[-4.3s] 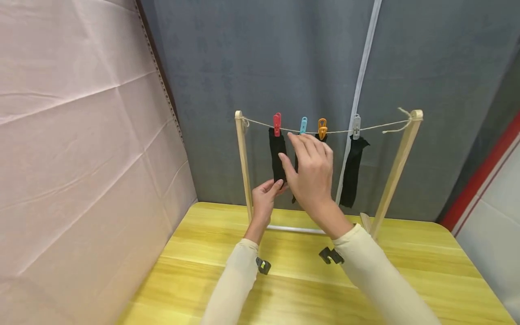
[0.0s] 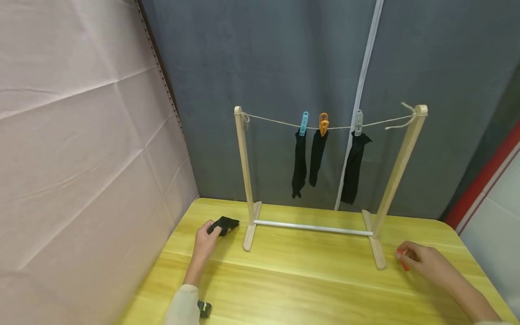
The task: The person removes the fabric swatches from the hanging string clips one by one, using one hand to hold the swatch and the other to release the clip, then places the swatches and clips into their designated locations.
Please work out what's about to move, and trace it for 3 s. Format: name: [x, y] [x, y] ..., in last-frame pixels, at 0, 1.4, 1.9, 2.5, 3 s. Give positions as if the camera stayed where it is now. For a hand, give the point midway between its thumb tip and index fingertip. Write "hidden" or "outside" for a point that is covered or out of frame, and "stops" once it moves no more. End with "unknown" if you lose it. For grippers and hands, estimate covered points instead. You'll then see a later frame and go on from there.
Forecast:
red clothespin: [403, 260] [408, 274] hidden hidden hidden
black fabric swatch: [224, 225] [217, 239] stops
left hand: [217, 232] [196, 247] [210, 221] [237, 212] [263, 204]
right hand: [398, 257] [406, 277] [396, 251] [355, 223] [342, 198]

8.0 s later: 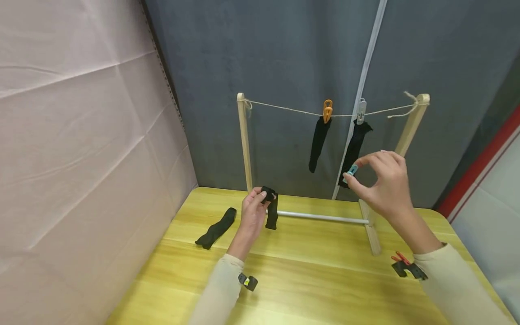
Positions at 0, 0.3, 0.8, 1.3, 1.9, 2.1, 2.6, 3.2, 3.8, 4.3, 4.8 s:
blue clothespin: [351, 172] [372, 187] [392, 209] [403, 221] [412, 252] [415, 258] [419, 259] hidden hidden hidden hidden
black fabric swatch: [271, 202] [261, 199] [240, 194] [229, 203] [221, 229] [219, 232] [218, 236] [210, 237] stops
left hand: [266, 194] [248, 196] [216, 196] [205, 208] [195, 230] [191, 237] [190, 244] [195, 221] [224, 204] [250, 198] [274, 194]
right hand: [354, 172] [373, 190] [393, 212] [402, 225] [410, 247] [413, 253] [414, 260] [415, 256] [411, 227] [397, 215] [380, 205]

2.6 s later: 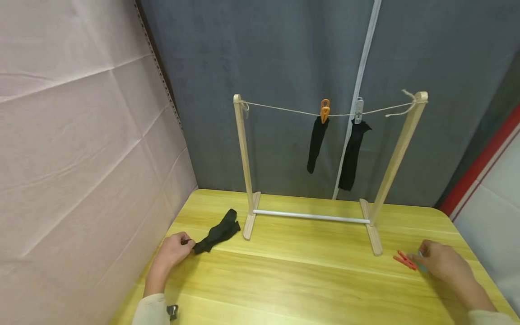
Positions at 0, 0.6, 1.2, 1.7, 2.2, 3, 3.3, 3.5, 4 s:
left hand: [189, 246] [194, 223] [223, 206] [248, 200] [272, 195] [297, 183] [306, 174] [312, 172] [319, 170]
right hand: [416, 260] [417, 256] [412, 228] [398, 215] [380, 205] [349, 204] [339, 202] [337, 195] [333, 171]

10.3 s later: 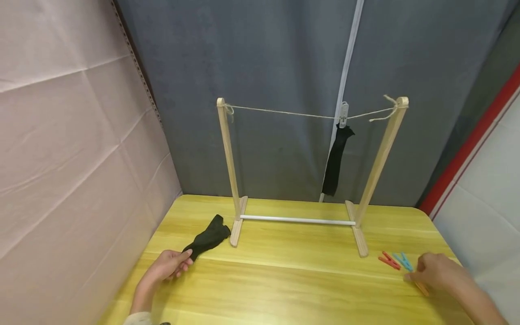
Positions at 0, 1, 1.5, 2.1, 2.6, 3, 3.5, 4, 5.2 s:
left hand: [190, 261] [170, 233] [178, 212] [223, 209] [256, 210] [266, 209] [286, 206] [302, 204] [325, 192]
right hand: [416, 281] [412, 284] [405, 244] [394, 227] [377, 224] [371, 221] [367, 216] [361, 210] [351, 159]

